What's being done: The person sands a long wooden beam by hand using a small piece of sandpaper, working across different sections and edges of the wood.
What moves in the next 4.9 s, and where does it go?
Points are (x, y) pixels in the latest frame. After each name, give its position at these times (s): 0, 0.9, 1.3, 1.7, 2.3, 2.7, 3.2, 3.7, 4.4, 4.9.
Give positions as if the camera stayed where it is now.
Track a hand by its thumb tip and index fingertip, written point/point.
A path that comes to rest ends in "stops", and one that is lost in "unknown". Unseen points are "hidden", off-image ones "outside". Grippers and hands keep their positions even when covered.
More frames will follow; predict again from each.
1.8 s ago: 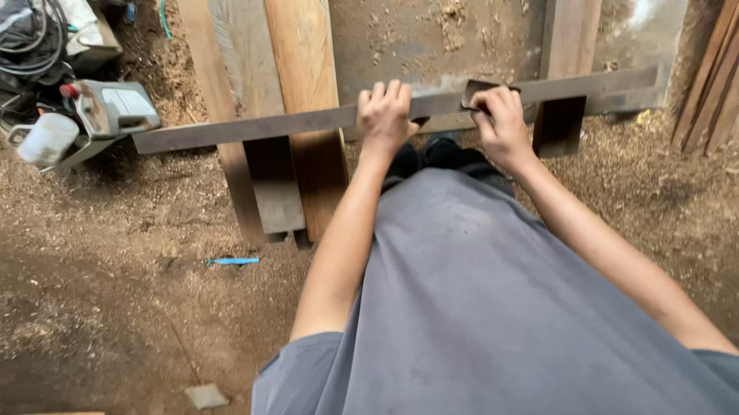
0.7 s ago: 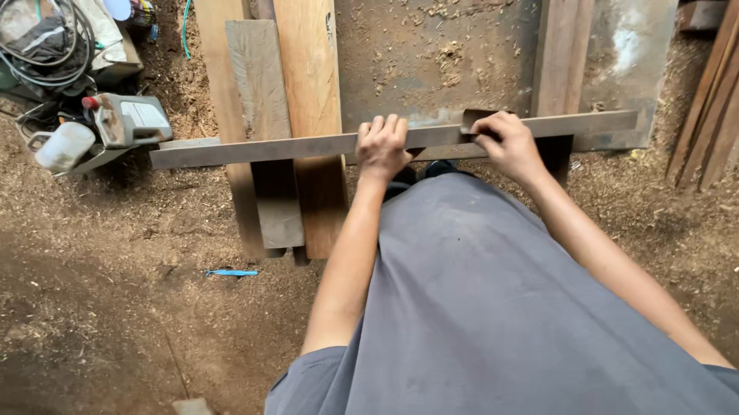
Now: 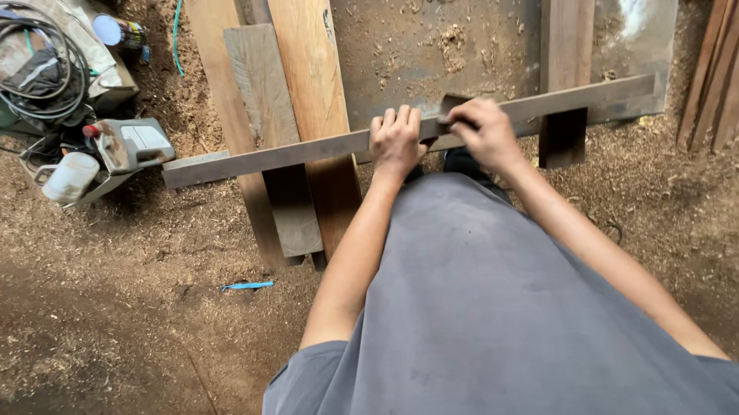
long dark wooden beam: (411, 130) (411, 133) (414, 132) (415, 131) (415, 129) (417, 130) (411, 128) (400, 124) (414, 120) (406, 102)
small folded sandpaper: (458, 110) (456, 117) (466, 112) (453, 114) (458, 123) (454, 120) (507, 103) (536, 87) (551, 90) (507, 88)
left hand: (421, 139)/(417, 120) (417, 139)/(415, 119) (418, 137)/(414, 119) (421, 135)/(414, 120) (418, 141)/(415, 121) (425, 140)/(419, 117) (425, 143)/(417, 117) (438, 137)/(433, 110) (453, 130)/(429, 110) (442, 125)/(445, 66)
right hand: (455, 130)/(454, 121) (454, 136)/(451, 127) (458, 134)/(456, 127) (454, 134)/(451, 126) (458, 142)/(455, 134) (452, 138)/(451, 130) (498, 119)/(498, 111) (521, 108)/(519, 102) (544, 108)/(546, 103) (504, 108)/(504, 99)

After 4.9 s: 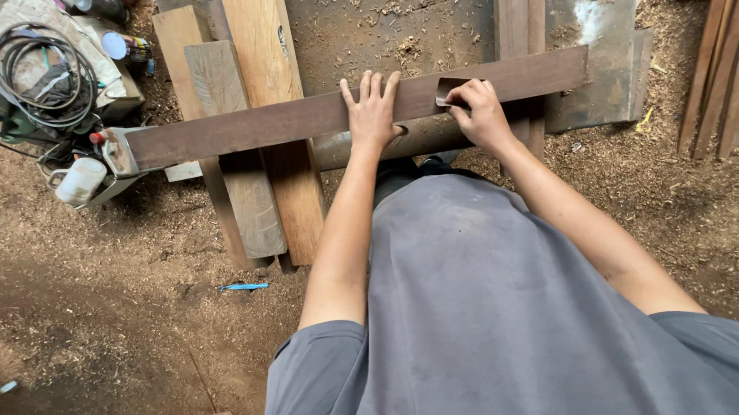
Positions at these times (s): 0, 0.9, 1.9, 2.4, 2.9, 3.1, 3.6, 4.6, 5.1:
long dark wooden beam: (360, 110) (357, 143) (337, 143) (341, 141) (342, 127) (349, 124) (341, 134) (340, 128) (339, 125)
small folded sandpaper: (454, 92) (476, 119) (481, 102) (452, 134) (439, 105) (435, 103) (434, 107) (410, 107) (377, 105)
left hand: (400, 131)/(393, 74) (375, 160)/(380, 113) (409, 155)/(414, 103) (405, 160)/(409, 102) (419, 129)/(405, 99) (416, 116)/(408, 105) (375, 142)/(370, 103) (363, 131)/(354, 118) (364, 128)/(356, 115)
right hand: (453, 112)/(452, 103) (474, 129)/(471, 121) (472, 124)/(469, 117) (462, 153)/(459, 141) (446, 122)/(447, 108) (444, 118)/(445, 104) (422, 117)/(430, 84) (382, 114)/(388, 93) (363, 116)/(369, 88)

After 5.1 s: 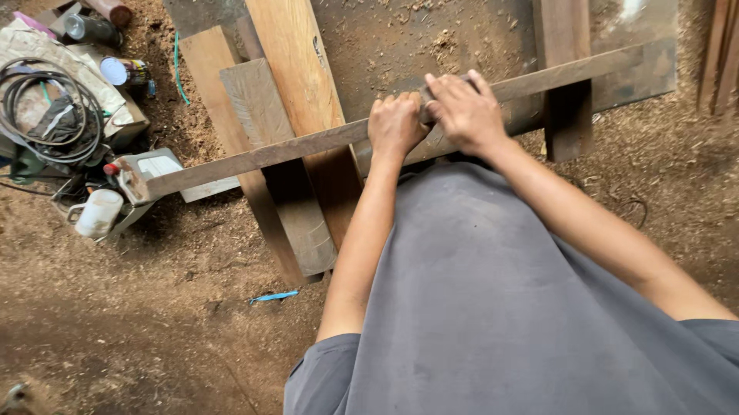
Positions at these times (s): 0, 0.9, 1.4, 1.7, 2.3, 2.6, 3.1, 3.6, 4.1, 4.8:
long dark wooden beam: (396, 120) (406, 112) (405, 113) (401, 111) (399, 112) (402, 112) (405, 112) (417, 110) (431, 110) (428, 116)
small folded sandpaper: (445, 95) (489, 83) (514, 80) (550, 66) (534, 72) (535, 71) (537, 73) (531, 80) (477, 93) (460, 95)
left hand: (423, 120)/(414, 108) (452, 118)/(458, 84) (480, 109)/(484, 72) (476, 108)/(477, 75) (477, 108)/(474, 79) (478, 108)/(477, 80) (480, 108)/(479, 81) (463, 117)/(460, 76) (410, 135)/(406, 95) (389, 139)/(384, 117)
right hand: (432, 108)/(432, 79) (478, 98)/(487, 57) (500, 104)/(507, 51) (524, 95)/(539, 41) (513, 102)/(524, 45) (515, 101)/(518, 52) (517, 101)/(522, 52) (508, 108)/(521, 50) (462, 125)/(466, 69) (448, 124)/(446, 73)

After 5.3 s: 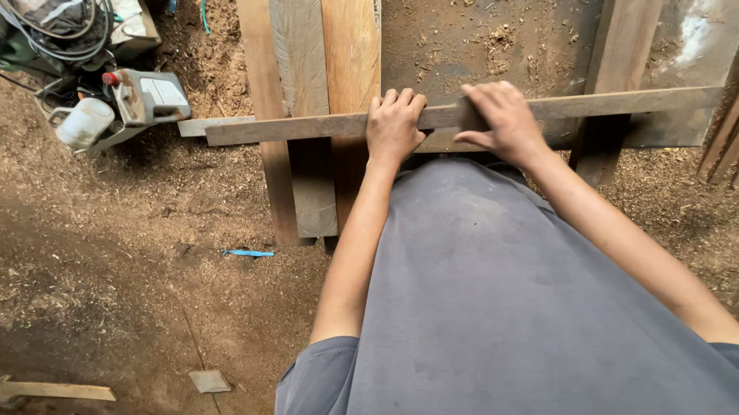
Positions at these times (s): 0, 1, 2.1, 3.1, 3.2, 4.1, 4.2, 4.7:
long dark wooden beam: (460, 115) (462, 117) (455, 120) (406, 130) (398, 133) (409, 122) (405, 122) (402, 123)
small folded sandpaper: (475, 113) (475, 112) (538, 114) (538, 116) (545, 116) (518, 113) (562, 109) (542, 103)
left hand: (415, 124)/(420, 107) (434, 132)/(434, 104) (480, 131)/(497, 105) (493, 140)/(502, 117) (489, 141)/(497, 117) (502, 136)/(491, 112) (498, 139)/(486, 115) (501, 135)/(481, 111)
right hand: (457, 142)/(466, 87) (462, 139)/(471, 87) (519, 145)/(538, 91) (526, 136)/(541, 108) (534, 139)/(550, 111) (530, 133)/(529, 121) (560, 122)/(563, 112) (547, 118)/(550, 106)

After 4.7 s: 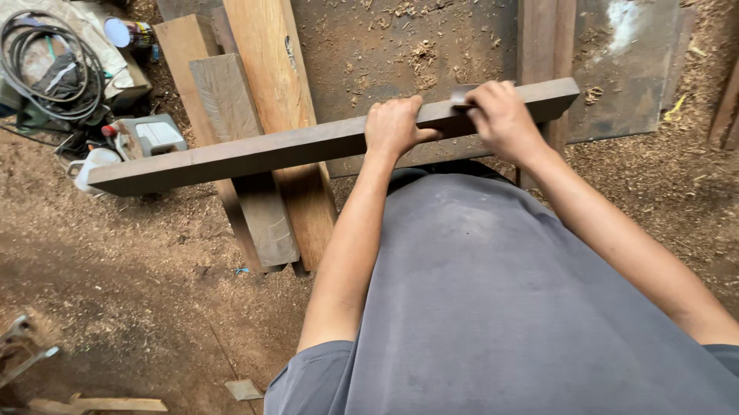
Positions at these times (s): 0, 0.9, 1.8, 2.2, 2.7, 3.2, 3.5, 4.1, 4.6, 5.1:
long dark wooden beam: (336, 139) (332, 146) (319, 155) stops
small folded sandpaper: (465, 99) (455, 123) (476, 121) (441, 123) (442, 127) (446, 130) (457, 129) (464, 124) (505, 116) (517, 112)
left hand: (438, 135)/(413, 114) (428, 139)/(421, 117) (421, 153)/(414, 123) (419, 149)/(416, 119) (417, 152)/(414, 123) (412, 150)/(410, 122) stops
right hand: (474, 113)/(473, 101) (474, 135)/(465, 125) (483, 130)/(476, 128) (450, 141)/(445, 134) (458, 144)/(452, 136) (454, 148)/(449, 141) (465, 150)/(454, 143) (469, 140)/(465, 135) (508, 135)/(499, 128) (520, 128)/(514, 125)

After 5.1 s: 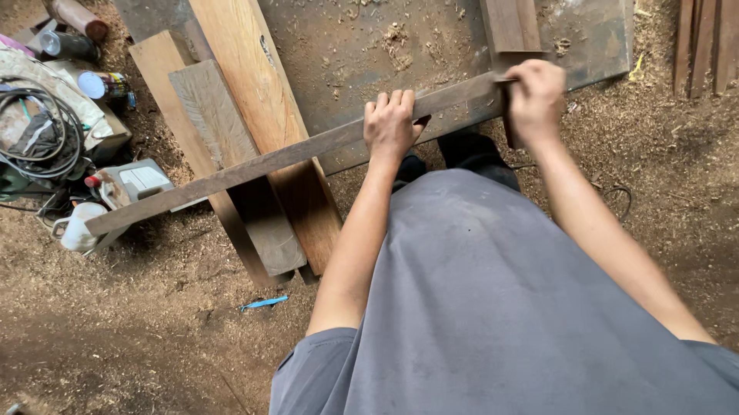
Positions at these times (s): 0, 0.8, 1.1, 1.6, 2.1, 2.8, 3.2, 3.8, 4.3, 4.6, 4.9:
small folded sandpaper: (513, 67) (519, 75) (523, 75) (519, 70) (501, 84) (454, 105) (476, 87) (440, 102) stops
left hand: (414, 123)/(408, 100) (418, 127)/(413, 102) (418, 129)/(411, 103) (419, 129)/(406, 105) (413, 132)/(405, 107) (417, 130)/(405, 103) (426, 128)/(409, 103) (389, 134)/(374, 116) stops
right hand: (518, 82)/(511, 80) (531, 96)/(529, 88) (524, 84)/(521, 63) (516, 75)/(518, 64) (507, 84)/(501, 77) (459, 117)/(452, 88) (480, 105)/(476, 75) (449, 119)/(425, 88) (444, 119)/(422, 90) stops

